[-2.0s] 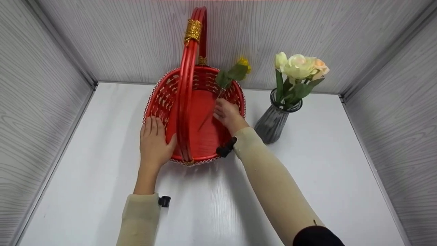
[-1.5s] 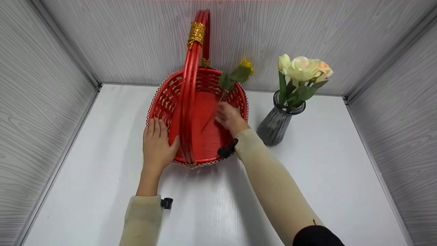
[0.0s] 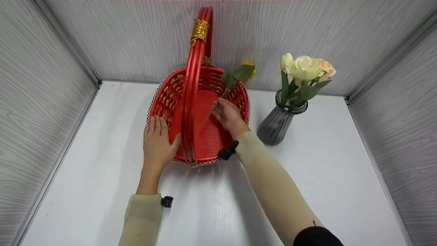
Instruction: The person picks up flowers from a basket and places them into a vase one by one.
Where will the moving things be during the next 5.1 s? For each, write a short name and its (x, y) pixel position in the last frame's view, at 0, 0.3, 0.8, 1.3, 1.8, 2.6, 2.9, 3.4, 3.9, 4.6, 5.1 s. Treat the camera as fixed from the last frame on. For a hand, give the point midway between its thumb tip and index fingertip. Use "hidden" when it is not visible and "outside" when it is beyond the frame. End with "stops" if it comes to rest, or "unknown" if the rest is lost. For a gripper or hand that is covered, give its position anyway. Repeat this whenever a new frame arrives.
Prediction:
yellow sunflower with leafy stem: (229, 88) (229, 88) (231, 87) (232, 85) (232, 86) (232, 88) (231, 89) (232, 93) (234, 96) (238, 100) (244, 102)
right hand: (215, 96) (217, 95) (220, 90) (220, 90) (221, 94) (222, 96) (222, 97) (224, 101) (226, 106) (232, 111) (236, 117)

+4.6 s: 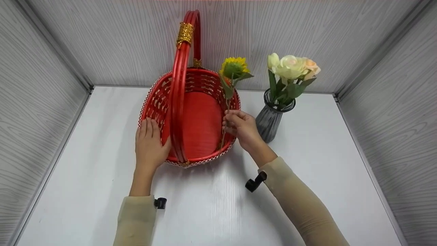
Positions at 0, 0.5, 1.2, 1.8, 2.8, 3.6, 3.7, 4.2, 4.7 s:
yellow sunflower with leafy stem: (228, 100) (233, 102) (240, 107) (270, 115) (316, 100) (356, 98) (361, 98) (343, 86) (329, 88)
right hand: (223, 112) (227, 116) (235, 127) (254, 134) (288, 111) (318, 96) (319, 95) (307, 95) (299, 94)

